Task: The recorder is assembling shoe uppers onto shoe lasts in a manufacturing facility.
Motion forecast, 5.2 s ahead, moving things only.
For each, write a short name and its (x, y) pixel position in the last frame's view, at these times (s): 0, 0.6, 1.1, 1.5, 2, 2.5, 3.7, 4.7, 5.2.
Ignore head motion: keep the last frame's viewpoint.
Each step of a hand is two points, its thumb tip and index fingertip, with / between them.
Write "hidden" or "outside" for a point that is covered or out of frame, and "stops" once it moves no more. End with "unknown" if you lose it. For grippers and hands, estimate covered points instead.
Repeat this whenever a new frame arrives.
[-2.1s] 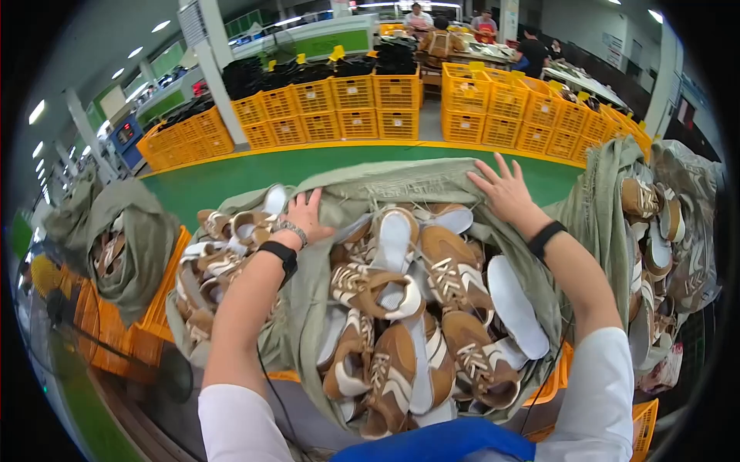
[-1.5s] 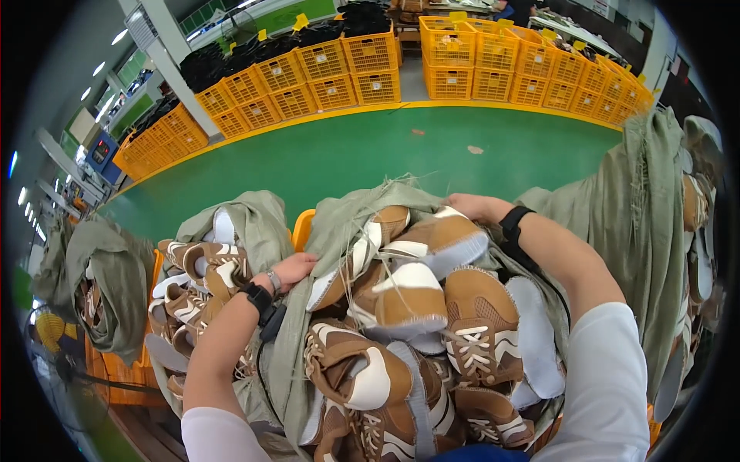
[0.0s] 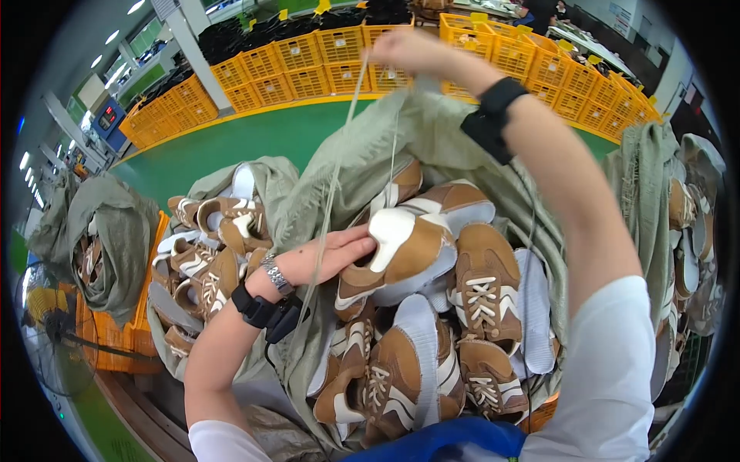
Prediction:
green woven sack of shoe uppers: (422, 283) (412, 289) (419, 285) (423, 300) (440, 304) (425, 304) stops
left hand: (371, 244)/(379, 247) (295, 233)/(294, 217) (330, 235)/(333, 225) (309, 228)/(314, 230) (305, 204)/(305, 210) (338, 190)/(345, 155) (283, 337)/(276, 312) (267, 428)/(263, 417) (200, 386)/(192, 375)
right hand: (365, 58)/(383, 69) (413, 143)/(396, 138) (404, 155)/(404, 158) (464, 167)/(452, 157) (553, 227)/(551, 228) (516, 193)/(517, 165) (607, 255)/(599, 221) (404, 322)/(389, 286) (274, 390)/(289, 370)

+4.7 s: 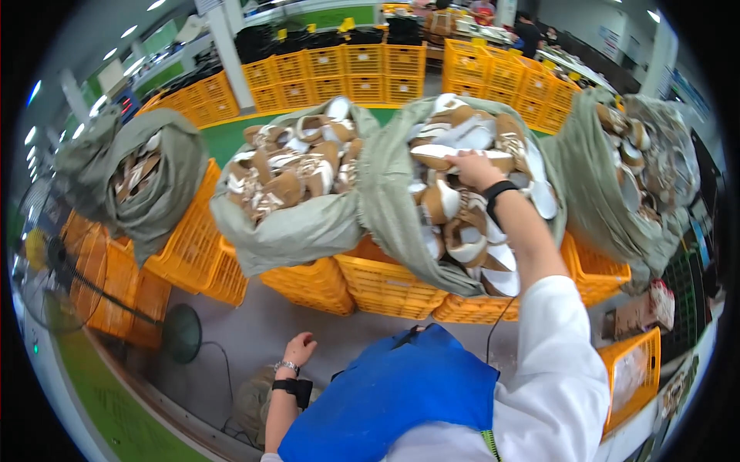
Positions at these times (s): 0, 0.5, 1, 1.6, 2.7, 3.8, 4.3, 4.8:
green woven sack of shoe uppers: (295, 185) (295, 185) (296, 189) (310, 190) (271, 176) (259, 433) outside (587, 405)
left hand: (314, 343)/(309, 334) (242, 298)/(232, 291) (218, 196)/(202, 191) (244, 163)/(250, 165) (184, 153)/(199, 153) (166, 252)/(187, 253) (408, 374)/(438, 382) (569, 255)/(576, 272)
right hand: (459, 180)/(448, 157) (366, 234)/(369, 234) (364, 211)/(363, 231) (369, 212)/(379, 214) (308, 182)/(310, 175) outside outside outside

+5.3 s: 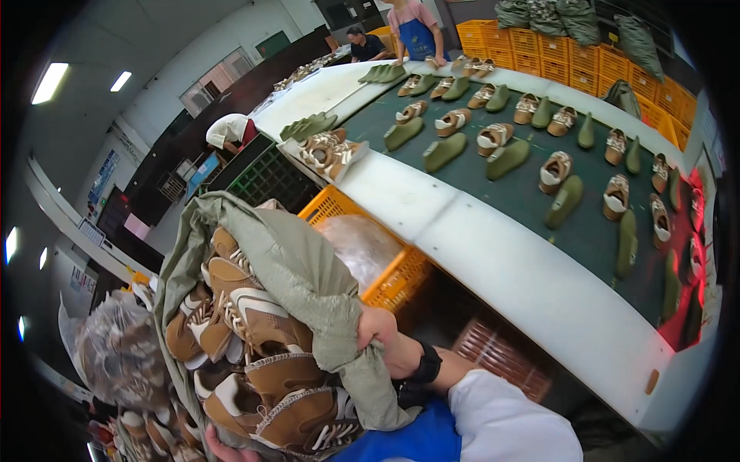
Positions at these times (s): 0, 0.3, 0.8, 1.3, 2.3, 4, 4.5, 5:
green woven sack of shoe uppers: (272, 329) (240, 236) (304, 210) (322, 226) (343, 224) (312, 209) (331, 216) (315, 210)
left hand: (212, 426)/(211, 414) (194, 329)/(201, 313) (276, 258)/(279, 257) (279, 254)/(283, 254) (282, 285)/(295, 285) unknown
right hand: (357, 357)/(333, 354) (260, 233)/(274, 225) (320, 180)/(321, 182) (394, 172)/(404, 165) (335, 281)/(348, 266) (253, 242)/(264, 221) (261, 242)/(276, 229) (243, 235)/(252, 220)

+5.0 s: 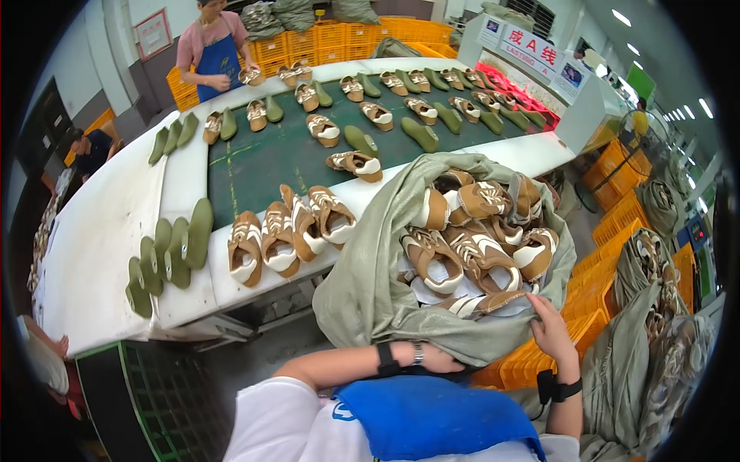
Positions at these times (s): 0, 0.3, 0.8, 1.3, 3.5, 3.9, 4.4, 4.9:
green woven sack of shoe uppers: (451, 256) (445, 258) (436, 242) stops
brown and white shoe upper: (355, 165) (355, 165) (355, 165) (342, 159) (269, 144) stops
green plastic shoe last: (199, 232) (199, 232) (203, 229) (208, 235) (317, 169) (305, 161) stops
green plastic shoe last: (179, 252) (179, 252) (179, 252) (179, 252) (177, 230) (181, 243) (235, 177) (247, 174)
left hand: (458, 371)/(470, 351) (415, 374)/(425, 365) (200, 242)/(196, 224) (201, 250)/(198, 235) (188, 252)/(186, 233) (183, 268)/(176, 249) (242, 191)/(235, 187) (218, 257)/(220, 250)
right hand: (537, 325)/(531, 294) (531, 309)/(529, 285) (413, 188)/(410, 170) (351, 167)/(351, 163) (300, 163)/(312, 155) (294, 159)/(297, 147) (255, 214)/(256, 201) (296, 230)/(308, 212)

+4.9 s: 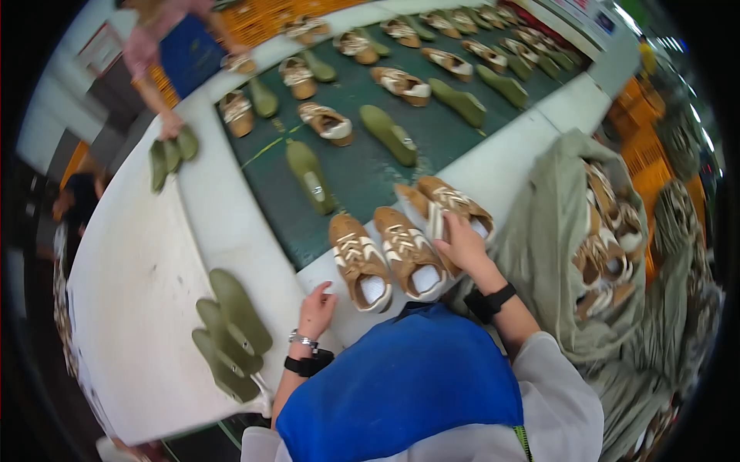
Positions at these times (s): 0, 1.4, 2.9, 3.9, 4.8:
brown and white shoe upper: (425, 217) (309, 270) (275, 161) (299, 147) (299, 147)
green plastic shoe last: (239, 310) (239, 310) hidden hidden (321, 284)
left hand: (335, 295)/(331, 282) (319, 292)/(289, 275) (277, 185)/(273, 176) (326, 264)/(312, 234) (338, 320)/(307, 293)
right hand: (439, 243)/(448, 217) (348, 277)/(329, 259) (403, 269)/(399, 256) (388, 307)/(388, 301) (407, 287)/(405, 282)

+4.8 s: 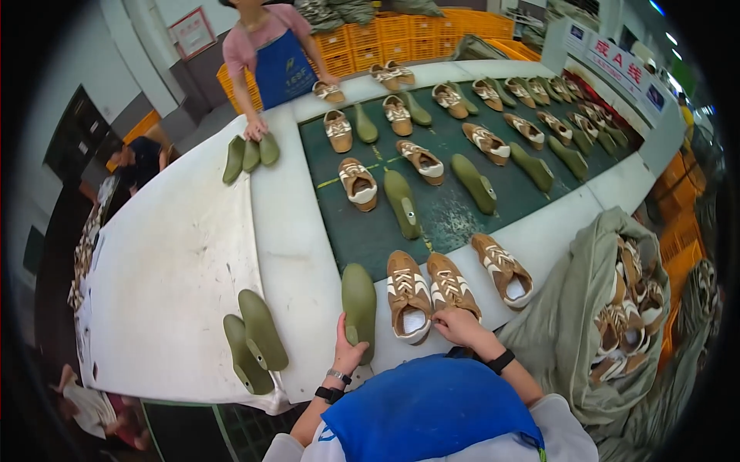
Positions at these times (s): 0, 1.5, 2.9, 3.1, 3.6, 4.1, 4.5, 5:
brown and white shoe upper: (453, 289) (413, 305) (429, 302) (427, 301) (417, 305) (404, 303) stops
green plastic shoe last: (262, 329) (262, 329) (277, 328) (295, 324) (303, 310) (303, 310) (303, 310) hidden
green plastic shoe last: (246, 353) (246, 353) (247, 335) (254, 331) (255, 324) (238, 305) hidden hidden
left hand: (365, 345)/(343, 314) (400, 356)/(411, 329) (284, 353)/(268, 353) (298, 351)/(282, 346) (275, 344)/(244, 316) (257, 315)/(248, 318) (274, 329)/(263, 314) (295, 321)/(280, 322)
right hand: (437, 326)/(436, 322) (436, 320)/(432, 307) (441, 324)/(445, 299) (439, 324)/(443, 299) (433, 327)/(437, 303) (426, 325)/(430, 307) (422, 327)/(423, 303) (422, 327)/(422, 302)

